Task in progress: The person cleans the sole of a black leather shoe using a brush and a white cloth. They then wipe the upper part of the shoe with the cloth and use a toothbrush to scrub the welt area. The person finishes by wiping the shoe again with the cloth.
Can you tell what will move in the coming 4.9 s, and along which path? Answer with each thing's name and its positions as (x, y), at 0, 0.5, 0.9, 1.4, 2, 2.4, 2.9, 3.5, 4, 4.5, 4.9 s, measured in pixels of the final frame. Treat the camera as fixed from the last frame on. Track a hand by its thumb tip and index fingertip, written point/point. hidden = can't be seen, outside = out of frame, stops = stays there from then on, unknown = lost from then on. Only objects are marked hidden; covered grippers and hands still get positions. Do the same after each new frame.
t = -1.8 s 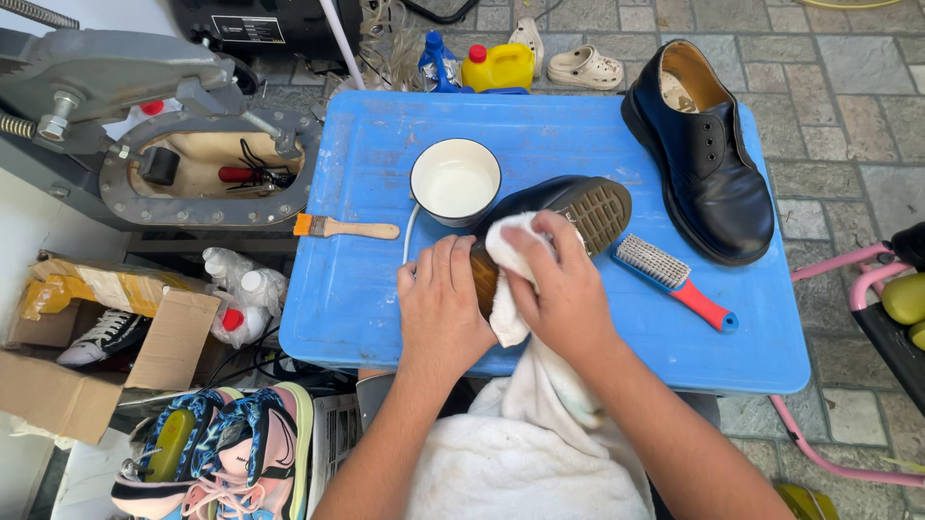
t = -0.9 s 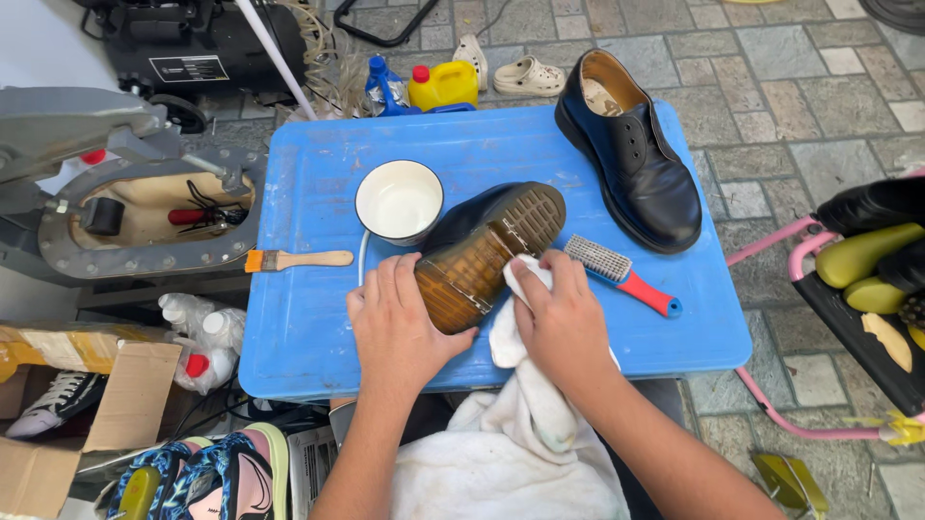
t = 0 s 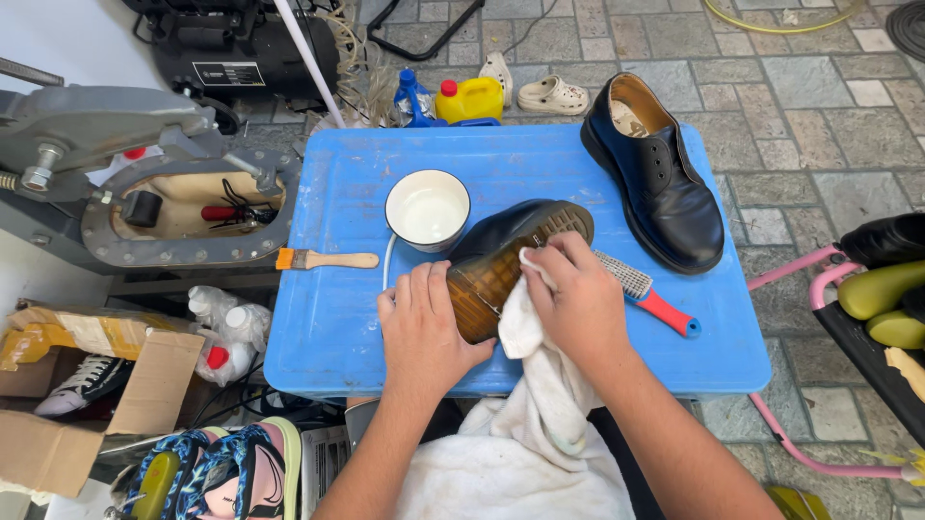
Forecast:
black leather shoe: (503, 260) (511, 256) (523, 264) (510, 261) (517, 236) (524, 240) (516, 238) (515, 229) (522, 237) (518, 241) (511, 250)
white cloth: (528, 426) (530, 424) (551, 417) (574, 391) (569, 380) (570, 388) (558, 380) (564, 371) (571, 379) (540, 407) (533, 419)
left hand: (492, 339)/(445, 263) (499, 336)/(455, 257) (513, 339)/(491, 255) (509, 340)/(471, 253) (528, 288)/(519, 242) (523, 250)/(520, 219) (523, 250)/(519, 213) (515, 239)/(520, 209) (506, 239)/(521, 213) (480, 249)/(508, 213) (470, 257)/(501, 213)
right hand: (525, 271)/(527, 258) (561, 263)/(564, 253) (564, 264)/(575, 257) (591, 344)/(604, 314) (589, 264)/(598, 252) (574, 266)/(580, 256) (555, 227)/(560, 217) (553, 218)/(558, 207) (574, 230)/(573, 219) (512, 289)/(514, 272) (523, 313)/(522, 305)

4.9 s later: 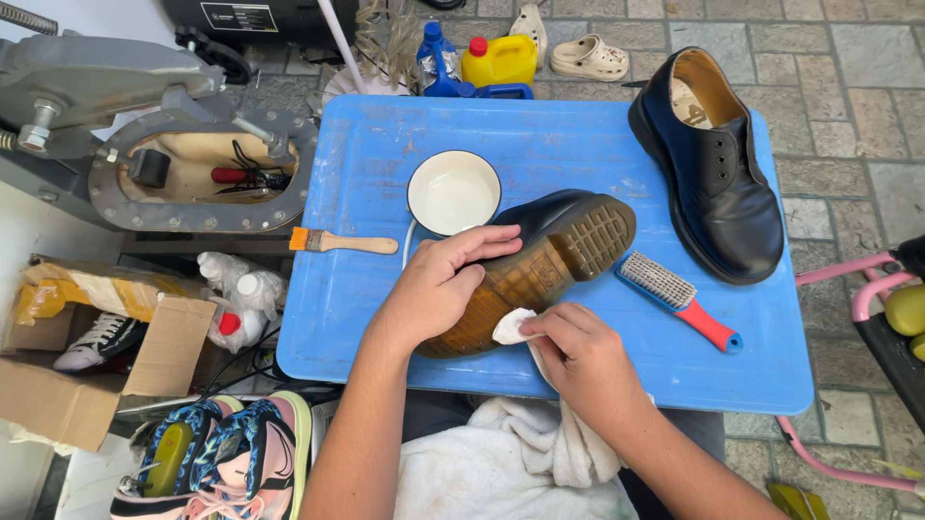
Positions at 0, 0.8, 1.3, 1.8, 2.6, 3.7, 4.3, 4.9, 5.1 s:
black leather shoe: (520, 269) (526, 269) (532, 265) (522, 277) (525, 266) (547, 270) (553, 253) stops
black leather shoe: (708, 163) (708, 163) (708, 163) (708, 163) (708, 163) (773, 151) (531, 308) (398, 303) (512, 270)
white cloth: (528, 451) (535, 453) (512, 465) (520, 454) (568, 482) stops
left hand: (476, 272)/(512, 227) (491, 254)/(514, 232) (487, 247)/(518, 230) (488, 243)/(510, 230) (519, 259)/(507, 252) (538, 266)/(538, 227) (482, 392)/(453, 244) (410, 363)/(386, 294) (527, 328)/(468, 253)
right hand: (527, 336)/(527, 328) (547, 322)/(550, 312) (508, 299)/(505, 293) (561, 343)/(550, 332) (695, 322)/(713, 290) (886, 246)/(832, 211) (635, 250)/(579, 239) (582, 354)/(531, 263) (628, 374)/(569, 265)

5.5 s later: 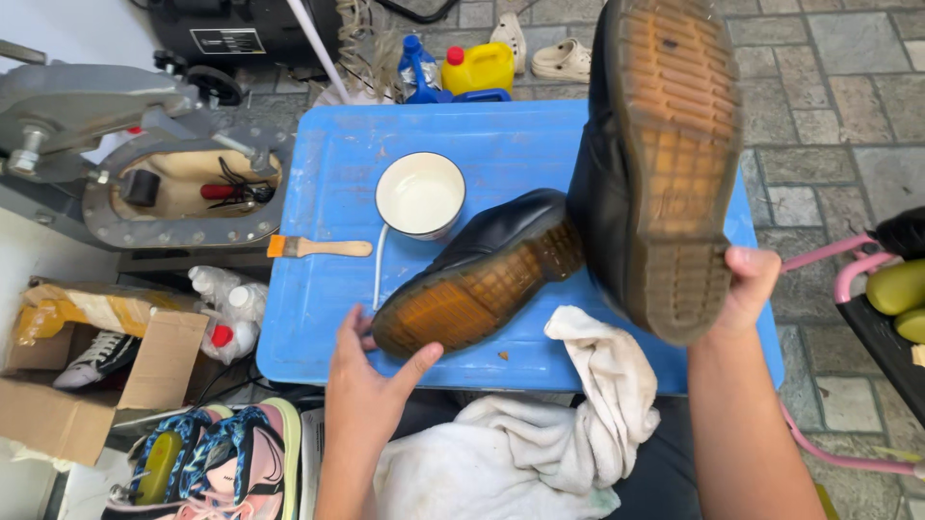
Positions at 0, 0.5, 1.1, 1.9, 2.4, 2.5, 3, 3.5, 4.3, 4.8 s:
black leather shoe: (477, 282) (469, 276) (428, 279) (443, 272) (444, 270) (444, 269) (415, 302) (448, 323) (436, 297) (452, 287)
black leather shoe: (662, 166) (694, 152) (575, 208) (552, 234) (550, 234) (548, 234) (647, 171) (657, 133) (644, 158) (644, 158)
left hand: (436, 346)/(353, 306) (418, 316)/(376, 277) (391, 188)/(408, 182) (396, 162)/(423, 172) (395, 159)/(423, 167) (407, 165)/(428, 176) (297, 232)/(324, 214) (324, 312)/(319, 273) (293, 329)/(336, 280) (325, 307)/(337, 277)
right hand: (738, 254)/(668, 211) (743, 243)/(689, 201) (613, 317)/(605, 223) (588, 324)/(580, 239) (586, 320)/(579, 237) (586, 319)/(577, 237) (666, 293)/(683, 202) (662, 214)/(653, 131) (556, 317)/(584, 247) (532, 325)/(580, 222)

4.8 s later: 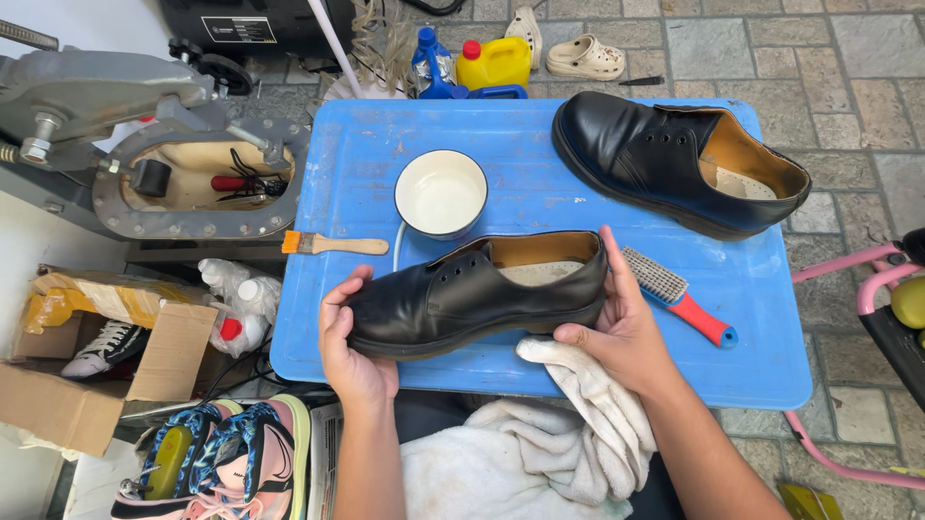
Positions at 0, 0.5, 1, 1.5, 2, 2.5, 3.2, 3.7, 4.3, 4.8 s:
black leather shoe: (474, 296) (466, 301) (471, 304) (492, 299) stops
white cloth: (535, 445) (535, 445) (514, 456) (525, 479) (516, 489) (516, 486) (514, 490) (502, 497) (525, 470) (535, 464)
left hand: (343, 311)/(355, 282) (361, 317)/(359, 297) (490, 353)/(458, 255) (515, 308)/(481, 253) (513, 301)/(480, 251) (515, 306)/(481, 260) (516, 306)/(485, 258) (517, 305)/(486, 259) (530, 331)/(500, 264) (508, 343)/(494, 267)
right hand: (554, 335)/(604, 230) (540, 329)/(578, 240) (554, 383)/(575, 334) (605, 335)/(606, 314) (529, 329)/(532, 309) (555, 306)/(556, 292) (531, 314)/(556, 309) (493, 364)/(497, 359) (599, 363)/(607, 350) (680, 302)/(698, 279)

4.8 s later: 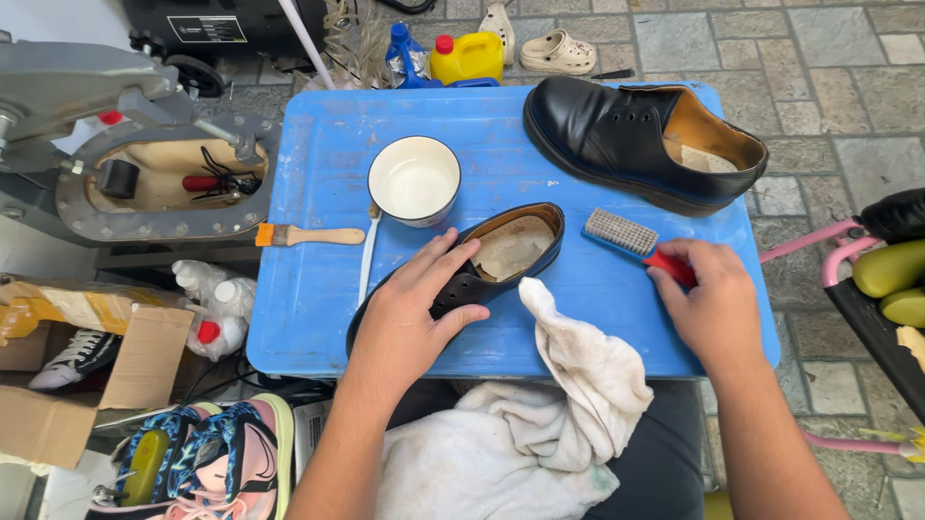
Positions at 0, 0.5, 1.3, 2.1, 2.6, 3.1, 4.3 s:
black leather shoe: (470, 272) (448, 289) (448, 289) (465, 282) (457, 306) (455, 306) (450, 282)
white cloth: (528, 426) (528, 426) (496, 438) (501, 447) stops
white toothbrush: (367, 256) (367, 256) (313, 237) (478, 152) (431, 176) (433, 180) (509, 140)
red and blue scrub brush: (646, 248) (627, 248) stops
left hand: (488, 314)/(472, 240) (318, 247)/(320, 217) (337, 282)/(316, 273) (499, 318)/(472, 227) (483, 342)/(469, 262) (481, 348)/(463, 262) (460, 308)/(435, 239)
right hand: (652, 275)/(668, 251) (591, 357)/(594, 317) (597, 349)/(589, 308) (510, 177)/(508, 140) (475, 171)/(460, 166) (473, 176)/(463, 172) (534, 183)/(532, 160)

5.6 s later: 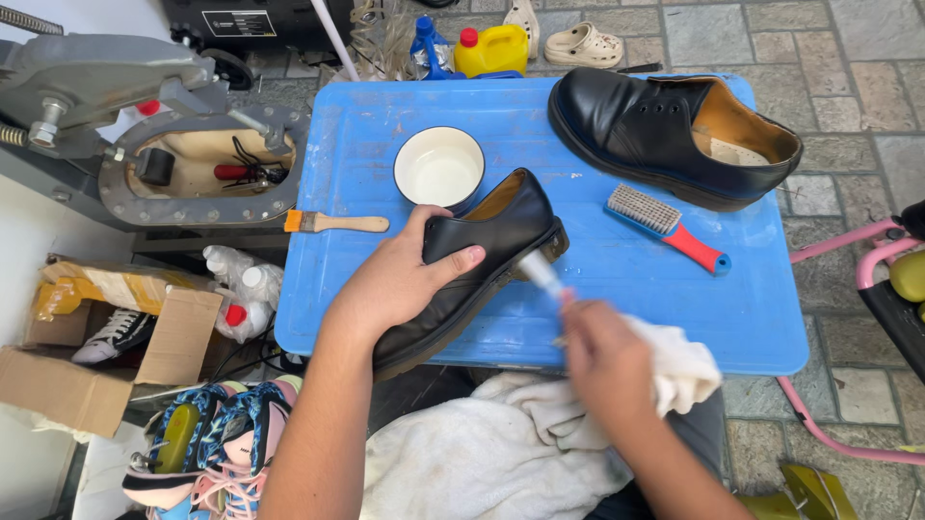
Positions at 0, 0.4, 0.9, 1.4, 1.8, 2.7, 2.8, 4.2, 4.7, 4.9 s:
black leather shoe: (474, 267) (472, 268) (472, 268) (473, 270) (475, 269) (493, 259) stops
white toothbrush: (549, 282) (570, 266) (554, 278) (565, 260) (583, 254) (536, 302) (565, 272) (529, 271) (565, 242) (533, 278)
left hand: (482, 254)/(446, 219) (486, 262)/(446, 220) (486, 263)/(447, 221) (488, 260)/(446, 218) (487, 258)/(448, 216) (510, 248)/(469, 216) (511, 250)/(469, 219) (518, 259)/(479, 224) stops
right hand: (570, 314)/(568, 312) (587, 301)/(588, 295) (576, 308)/(576, 307) (582, 293)/(583, 288) (594, 290)/(597, 287) (563, 321)/(568, 323) (584, 301)/(590, 302) (556, 267)/(553, 264) (592, 240)/(578, 235) (576, 276)/(552, 268)

